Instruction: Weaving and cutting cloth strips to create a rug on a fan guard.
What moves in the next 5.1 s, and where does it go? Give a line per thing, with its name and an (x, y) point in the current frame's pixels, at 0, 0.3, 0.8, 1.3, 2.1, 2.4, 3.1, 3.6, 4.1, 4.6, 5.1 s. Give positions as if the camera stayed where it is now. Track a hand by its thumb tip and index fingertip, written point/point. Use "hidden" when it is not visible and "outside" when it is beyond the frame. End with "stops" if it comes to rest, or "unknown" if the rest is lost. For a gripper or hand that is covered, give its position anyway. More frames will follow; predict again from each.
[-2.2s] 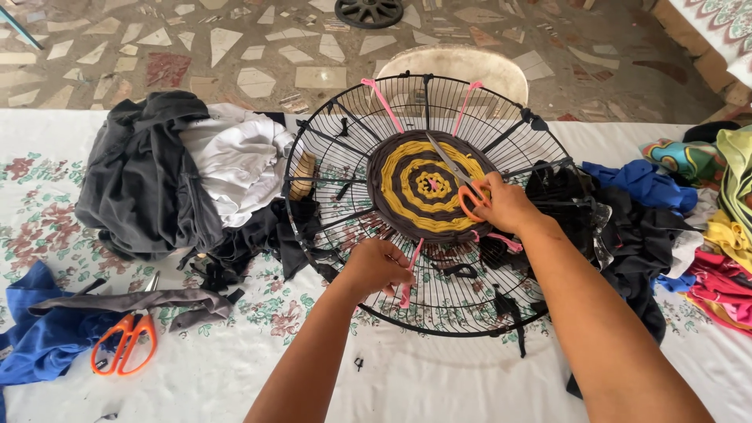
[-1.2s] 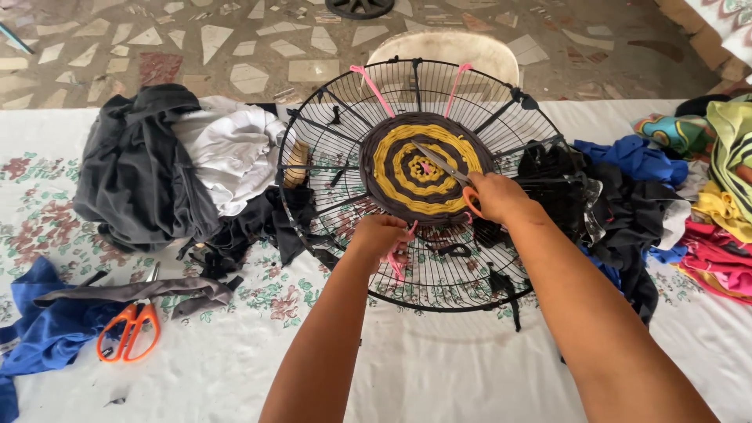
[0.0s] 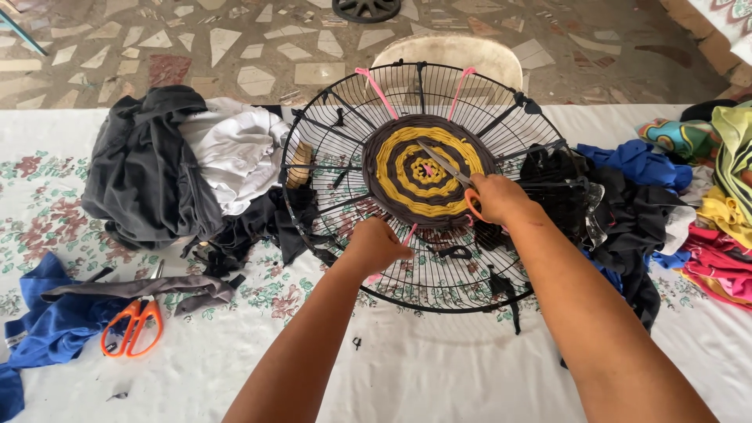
orange-handled scissors: (463, 180) (463, 179) (463, 181) (499, 190) (499, 230) (494, 232) (488, 240) (489, 242) (507, 239) (510, 198) (474, 183)
pink cloth strip: (405, 241) (404, 243) (408, 244) (420, 231) (410, 225) (418, 230) (421, 234) (421, 235) (425, 246) (423, 242) (446, 246)
left hand: (410, 257)/(393, 254) (403, 263)/(390, 258) (413, 247)/(409, 244) (424, 229)/(428, 207) (411, 230)/(416, 199) (419, 235)/(427, 207) (422, 243)/(427, 210) (426, 246)/(428, 212) (425, 231)/(425, 235) (426, 240)/(424, 241) (449, 252)/(449, 252)
right hand: (486, 202)/(476, 184) (487, 204)/(476, 183) (487, 206)/(476, 182) (498, 207)/(496, 197) (513, 249)/(486, 236) (510, 253)/(481, 240) (508, 267)/(474, 245) (508, 263)/(478, 249) (526, 259)/(500, 249) (514, 219)/(507, 203) (490, 200)/(493, 189)

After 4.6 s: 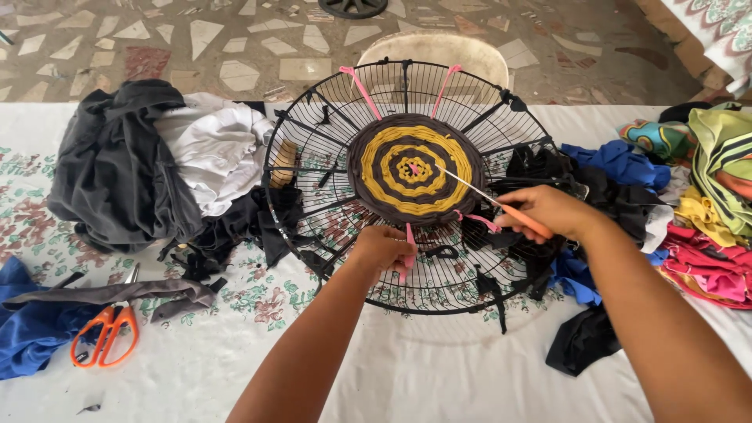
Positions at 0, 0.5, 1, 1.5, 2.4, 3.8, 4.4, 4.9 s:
orange-handled scissors: (496, 202) (460, 187) (461, 172) (457, 175) (479, 215) (499, 224) (513, 236) (521, 236)
black wire fan guard with woven rug: (414, 181) (406, 185) (403, 184) (397, 180) stops
pink cloth strip: (409, 247) (432, 251) (448, 247) (441, 243) (413, 189) (426, 191) (434, 208) (441, 213)
left hand: (413, 245)/(410, 246) (436, 257)/(436, 256) (449, 247)/(447, 231) (438, 239)/(436, 224) (421, 195)/(405, 176) (437, 200)/(418, 180) (436, 211)/(431, 202) (460, 221)/(436, 205)
right hand: (500, 223)/(492, 207) (475, 204)/(479, 193) (474, 183)/(482, 179) (466, 187)/(473, 175) (484, 232)/(470, 227) (507, 243)/(491, 243) (519, 253)/(505, 253) (531, 263)/(515, 254)

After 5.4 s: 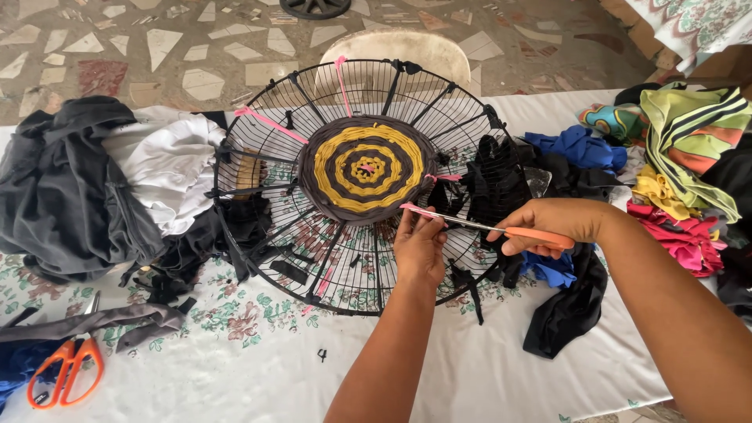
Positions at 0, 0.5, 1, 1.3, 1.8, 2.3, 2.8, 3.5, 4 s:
orange-handled scissors: (493, 229) (494, 230) (488, 232) (490, 235) (488, 235) stops
pink cloth strip: (418, 210) (419, 212) (421, 214) (422, 220) (425, 219) stops
left hand: (439, 219)/(412, 203) (441, 221)/(413, 206) (445, 225)/(419, 210) (446, 230)/(418, 211) (448, 230)/(432, 214) (447, 238)/(435, 223) stops
right hand: (503, 253)/(489, 247) (501, 250)/(493, 252) (495, 254)/(487, 252) (496, 254)/(491, 256) (491, 257)/(485, 255) (488, 265)/(486, 255) (485, 263)/(488, 264) (484, 262)/(490, 268) (487, 261)/(493, 268)

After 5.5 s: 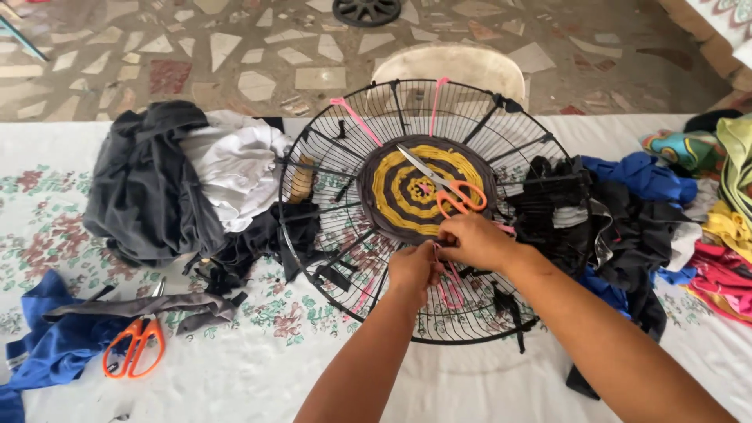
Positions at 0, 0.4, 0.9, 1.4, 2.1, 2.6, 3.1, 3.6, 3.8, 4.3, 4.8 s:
left hand: (432, 242)/(437, 252) (435, 249)/(441, 250) (441, 252)/(444, 253) (427, 244)/(434, 243) (423, 232)/(427, 234) (421, 236)/(426, 235) (424, 238)/(419, 230) (425, 239)/(418, 230) stops
right hand: (439, 253)/(444, 240) (441, 243)/(440, 231) (440, 244)/(437, 233) (439, 241)/(435, 226) (461, 235)/(445, 227) (457, 240)/(435, 231) (436, 233)/(433, 229) (443, 231)/(439, 226) (464, 226)/(459, 226) (469, 227)/(461, 224) (444, 241)/(441, 236)

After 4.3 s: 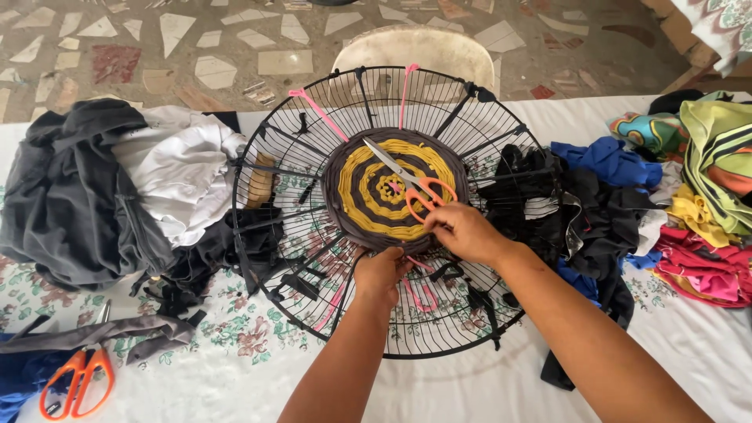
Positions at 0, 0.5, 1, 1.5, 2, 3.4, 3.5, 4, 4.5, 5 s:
left hand: (398, 249)/(380, 238) (400, 252)/(379, 233) (400, 250)/(380, 238) (390, 241)/(390, 239) (392, 247)/(379, 235) (393, 244)/(401, 245) (391, 250)/(399, 253) (390, 240)/(391, 235) (395, 232)/(391, 230) (399, 250)/(394, 244)
right hand: (437, 230)/(429, 227) (412, 247)/(409, 241) (406, 244)/(408, 237) (403, 242)/(400, 236) (407, 252)/(407, 246) (415, 255)/(424, 251) (411, 267)/(427, 262) (416, 263)/(411, 257) (422, 242)/(411, 241) (416, 252)/(417, 247)

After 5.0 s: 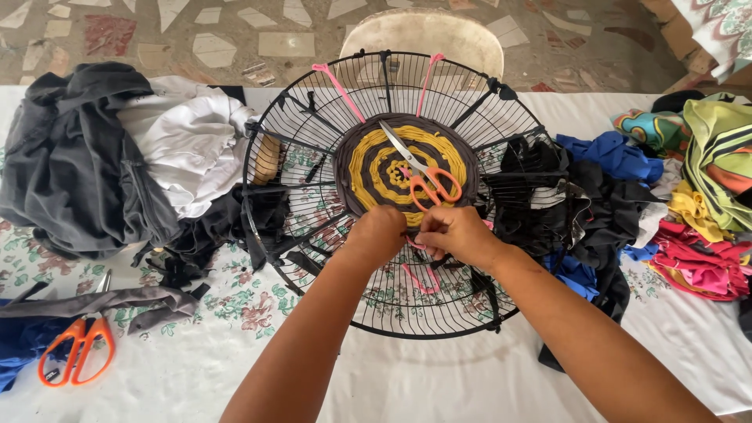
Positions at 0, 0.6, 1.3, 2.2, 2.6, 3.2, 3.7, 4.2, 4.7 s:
pink cloth strip: (414, 242) (407, 235) (402, 225) (406, 226) (404, 220) hidden hidden (403, 230) (411, 241)
left hand: (402, 237)/(397, 231) (397, 231)/(397, 230) (394, 225)/(398, 223) (398, 226)/(402, 219) (399, 223)/(403, 222) (402, 220)/(401, 218) (399, 221)/(397, 221) (398, 227)/(400, 223) (398, 233)/(399, 234)
right hand: (420, 239)/(421, 234) (412, 244)/(414, 238) (402, 229)/(407, 222) (407, 230)/(416, 215) (408, 233)/(408, 228) (410, 230)/(411, 225) (404, 236)/(407, 230) (398, 259)/(400, 253) (419, 259)/(418, 251)

